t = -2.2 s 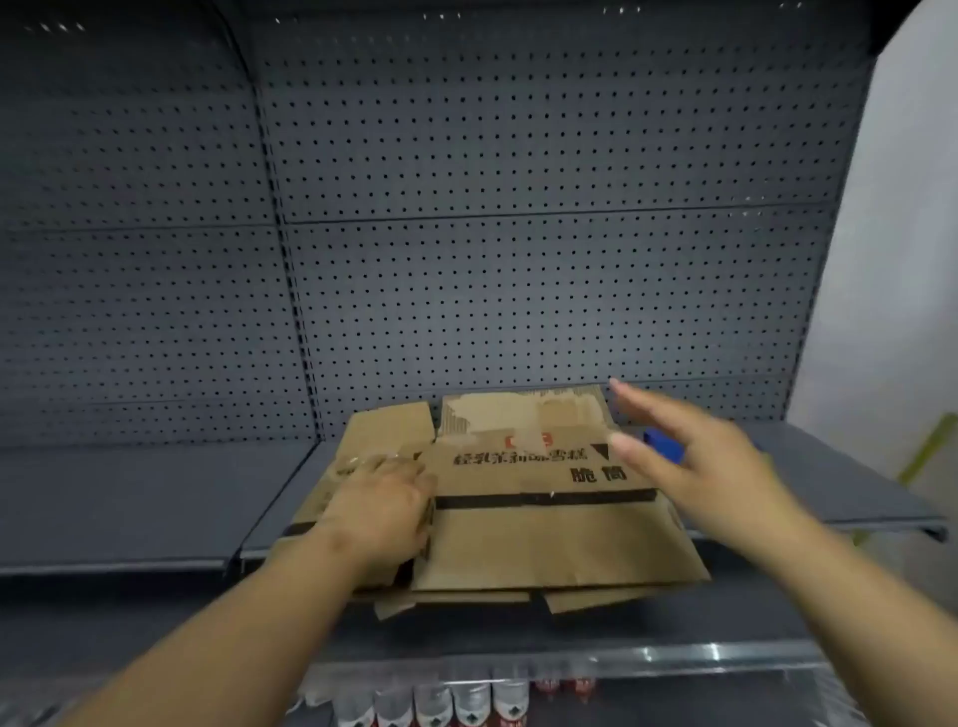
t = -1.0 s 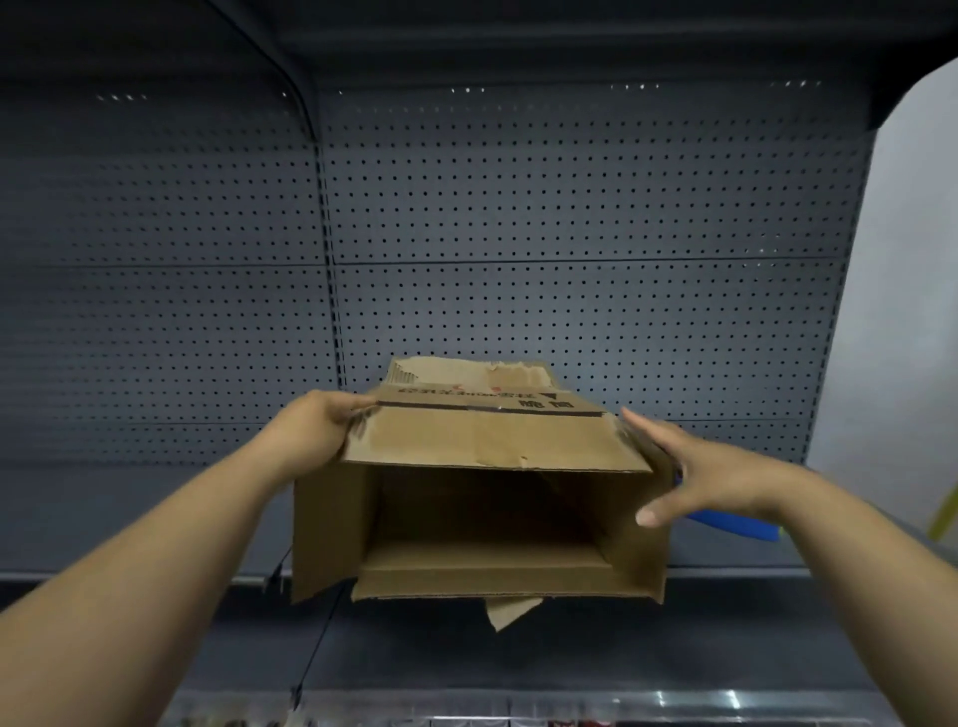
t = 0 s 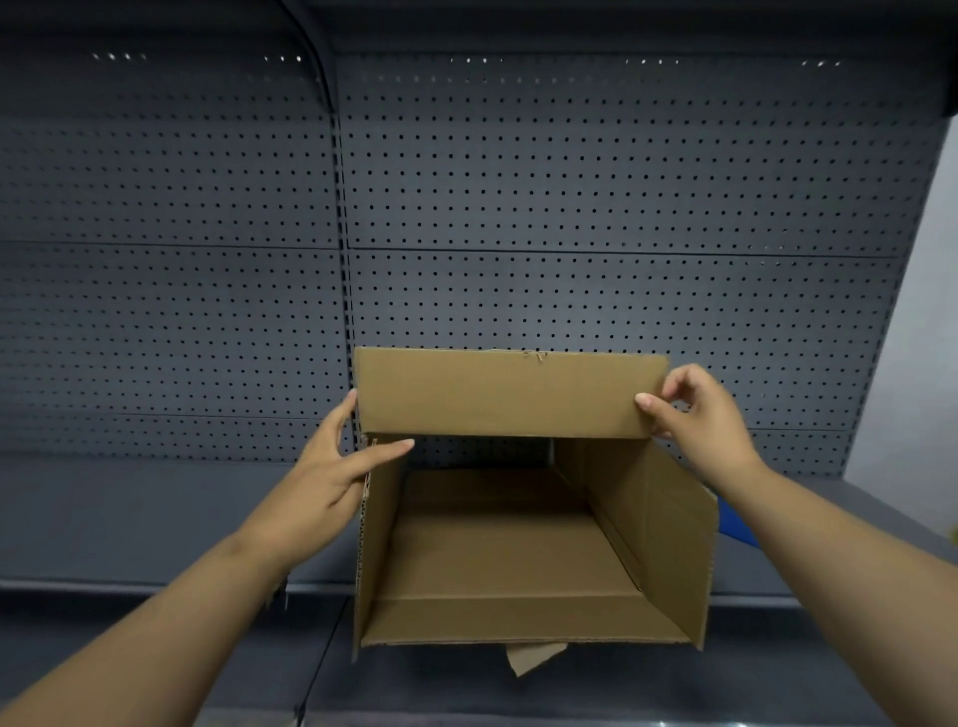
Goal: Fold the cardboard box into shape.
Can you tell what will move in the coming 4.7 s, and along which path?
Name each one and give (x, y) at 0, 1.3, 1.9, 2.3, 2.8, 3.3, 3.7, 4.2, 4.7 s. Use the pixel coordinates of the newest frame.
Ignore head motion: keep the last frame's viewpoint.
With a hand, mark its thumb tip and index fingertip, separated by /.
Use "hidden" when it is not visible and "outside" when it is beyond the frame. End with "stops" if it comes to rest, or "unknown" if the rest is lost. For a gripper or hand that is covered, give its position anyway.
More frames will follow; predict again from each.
brown cardboard box: (527, 502) (514, 507) (505, 516) (510, 516) (502, 506) (504, 505) (500, 502) (495, 482) (488, 471)
left hand: (359, 464)/(417, 438) (385, 460)/(407, 433) (413, 461)/(389, 424) (417, 470)/(398, 414) (379, 474)/(372, 412) (422, 532)/(403, 431) (422, 493)/(411, 413) (442, 490)/(413, 409) (542, 546)/(558, 453)
right hand: (639, 395)/(662, 399) (488, 645)/(520, 581) (616, 605)/(561, 547) (620, 516)/(653, 402) (592, 496)/(626, 427) (585, 568)/(629, 445) (550, 689)/(539, 530) (539, 521)/(574, 425) (546, 525)/(568, 423)

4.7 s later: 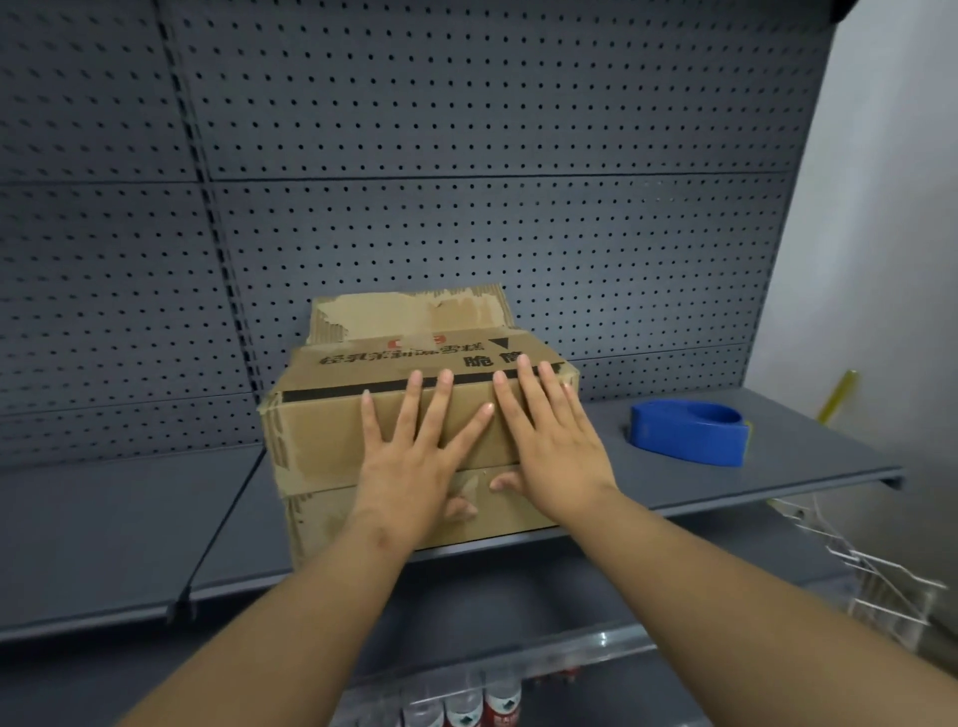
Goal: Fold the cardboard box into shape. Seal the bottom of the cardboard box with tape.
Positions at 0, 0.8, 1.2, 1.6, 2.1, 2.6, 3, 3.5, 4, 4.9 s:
brown cardboard box: (416, 427) (494, 413) (508, 417) (502, 423) (447, 428) (424, 432) (406, 446) (422, 442) (425, 441) (428, 431)
blue tape dispenser: (689, 432) (689, 432) (692, 429) (655, 364) (579, 362) (545, 482) (529, 488) (482, 501) (453, 521) (438, 500)
left hand: (484, 496)/(492, 396) (544, 476)/(537, 379) (546, 480)/(535, 389) (547, 476)/(528, 392) (506, 491)/(492, 399) (469, 456)/(454, 388) (406, 530)/(382, 420) (344, 502)/(340, 412) (343, 498)/(338, 418) (363, 459)/(388, 455)
right hand: (486, 474)/(499, 362) (655, 434)/(661, 391) (671, 437)/(656, 398) (633, 364)/(643, 317) (561, 373)/(568, 294) (517, 492)/(517, 410) (505, 541)/(501, 466) (448, 539)/(442, 464) (414, 531)/(414, 453) (415, 501)/(406, 424)

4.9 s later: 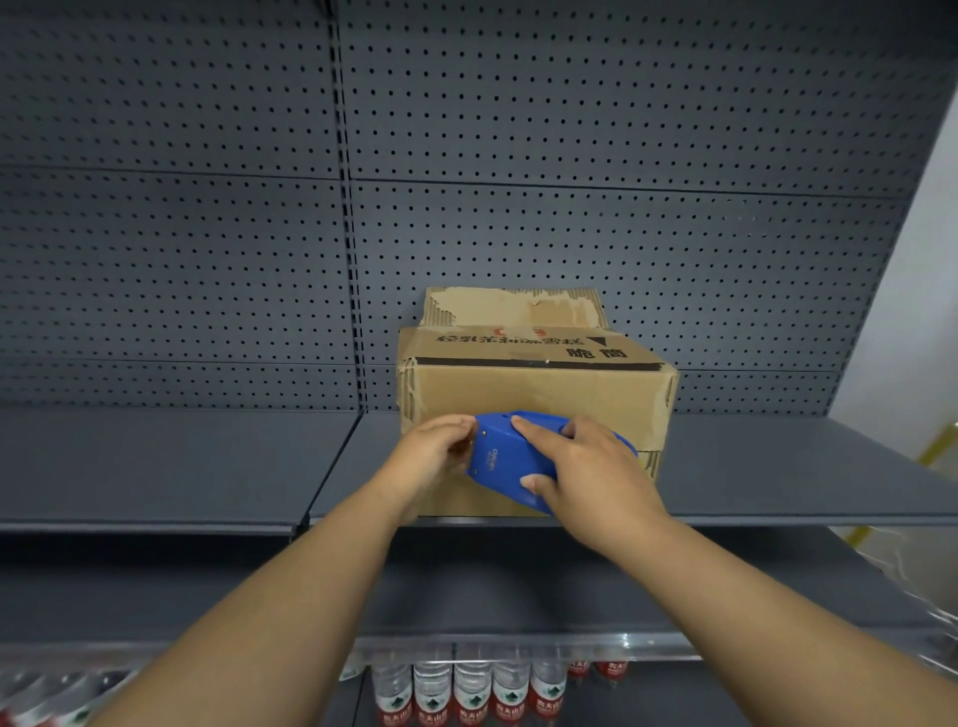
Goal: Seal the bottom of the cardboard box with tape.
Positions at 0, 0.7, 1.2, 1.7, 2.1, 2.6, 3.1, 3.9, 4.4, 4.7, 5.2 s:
blue tape dispenser: (539, 460) (546, 465) (552, 463) (543, 449) (550, 460) (523, 462) (518, 462) (521, 459) (524, 461) (517, 464) (537, 461)
left hand: (468, 423)/(490, 422) (482, 424)/(496, 431) (478, 420)/(494, 429) (446, 412)/(457, 413) (415, 421)/(428, 423) (399, 439)/(408, 433) (397, 437)/(400, 425) (401, 433)/(397, 407) (411, 408)/(413, 393) (444, 407)/(417, 383) (438, 406)/(422, 392)
right hand: (518, 460)/(514, 394) (531, 463)/(515, 396) (535, 459)/(519, 394) (527, 446)/(510, 383) (534, 456)/(519, 394) (503, 460)/(489, 399) (496, 458)/(482, 400) (493, 457)/(481, 396) (494, 457)/(482, 397) (487, 461)/(478, 397) (512, 461)/(497, 401)

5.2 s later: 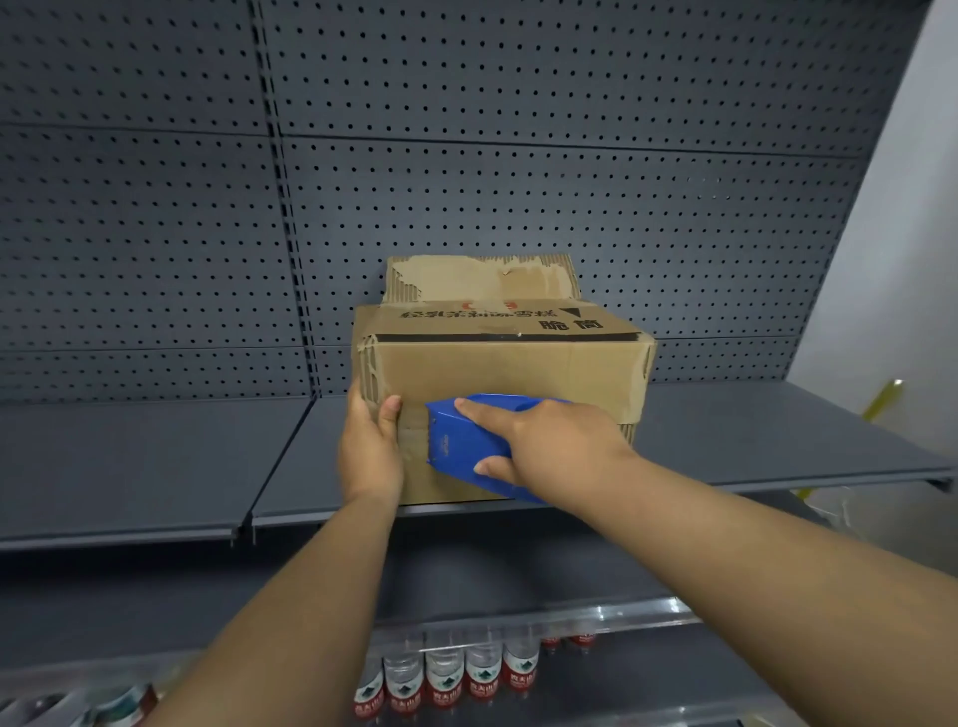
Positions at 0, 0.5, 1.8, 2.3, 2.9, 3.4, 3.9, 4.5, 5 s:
brown cardboard box: (500, 381) (502, 384) (523, 382) (519, 379) (521, 379) (525, 388) (525, 386) (519, 387) (514, 388)
blue tape dispenser: (497, 445) (606, 441) (625, 437) (722, 438) (729, 429) (728, 439) (742, 431) (709, 412) (703, 425)
left hand: (389, 390)/(372, 374) (388, 391)/(365, 377) (531, 414)/(532, 356) (522, 413)/(521, 356) (545, 411)/(518, 352) (644, 406)/(651, 344) (639, 404)/(647, 343) stops
right hand: (470, 447)/(452, 382) (578, 437)/(558, 376) (597, 438)/(574, 380) (689, 439)/(661, 380) (698, 425)/(675, 368) (704, 465)/(690, 378) (724, 452)/(709, 374) (683, 441)/(679, 366) (678, 444)/(681, 372)

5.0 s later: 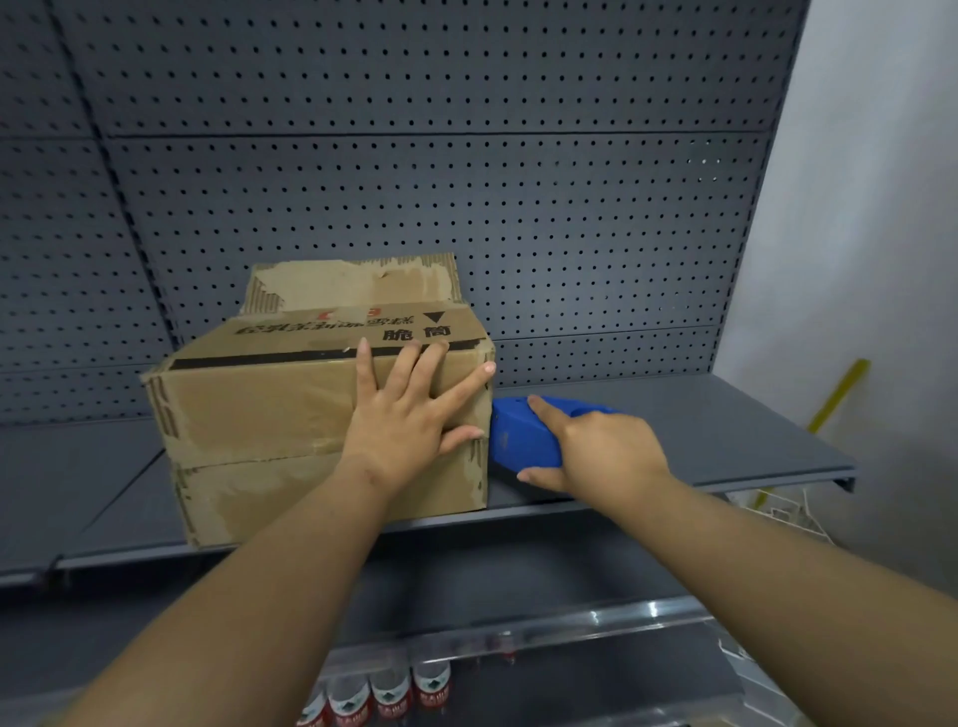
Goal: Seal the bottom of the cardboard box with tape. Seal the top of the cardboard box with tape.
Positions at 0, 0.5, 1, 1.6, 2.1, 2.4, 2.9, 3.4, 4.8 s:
brown cardboard box: (329, 408) (329, 406) (326, 406) (333, 404) (339, 434) stops
blue tape dispenser: (551, 438) (547, 448) (558, 380) (553, 300) (208, 304) (76, 352) outside (167, 659) (548, 480)
left hand: (478, 420)/(480, 354) (477, 423)/(479, 353) (459, 428)/(509, 407) (466, 435)/(483, 400) (100, 152)/(212, 206) outside/(142, 255) (110, 343)/(124, 369) (262, 392)/(292, 447) (533, 305)/(492, 358)
right hand: (520, 460)/(533, 379) (515, 463)/(526, 384) (522, 387)/(550, 316) (510, 300)/(561, 223) (106, 318)/(236, 183) outside/(131, 218) outside/(54, 282) outside/(231, 365) (493, 477)/(593, 373)

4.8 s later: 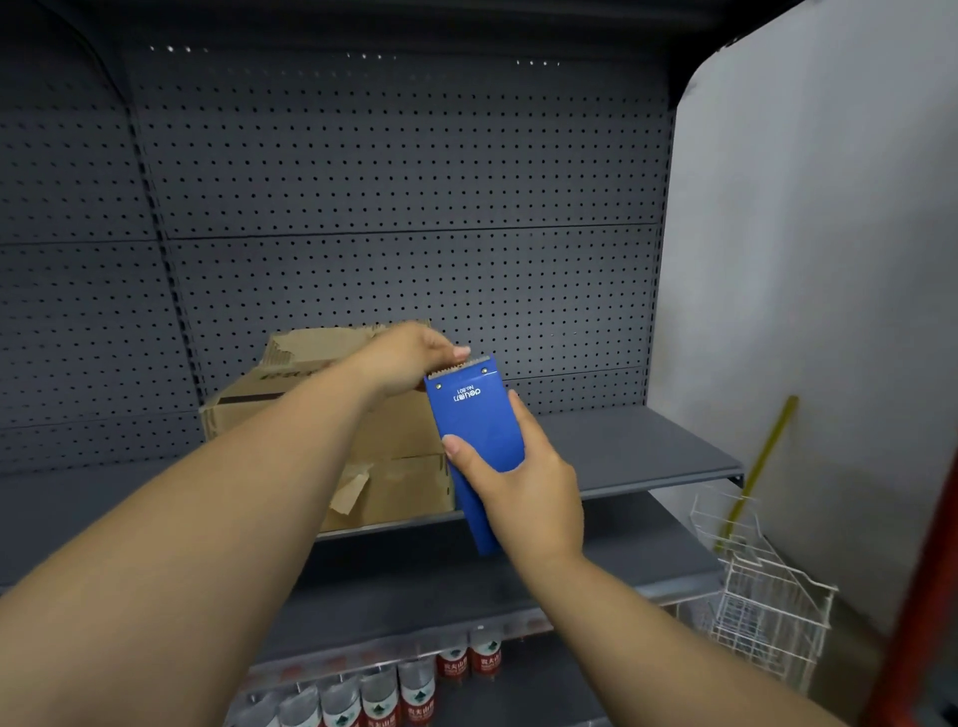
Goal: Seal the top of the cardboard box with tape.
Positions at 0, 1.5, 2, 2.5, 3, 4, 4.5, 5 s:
brown cardboard box: (367, 438) (331, 426) (332, 425) (338, 404) (332, 400) (326, 397) stops
blue tape dispenser: (479, 442) (461, 456) (461, 450) (458, 403) (456, 425) (456, 425) (468, 464) (462, 469)
left hand: (473, 348)/(452, 383) (456, 392)/(455, 374) (450, 381)/(456, 369) (454, 345)/(454, 343) (444, 321)/(443, 323) (448, 350)/(443, 352) (445, 357)/(448, 355) (444, 393)/(428, 383)
right hand: (445, 434)/(506, 384) (435, 439)/(479, 416) (441, 435)/(482, 409) (445, 383)/(473, 360) (447, 401)/(453, 391) (447, 394)/(448, 396) (457, 434)/(457, 428) (456, 441)/(451, 437)

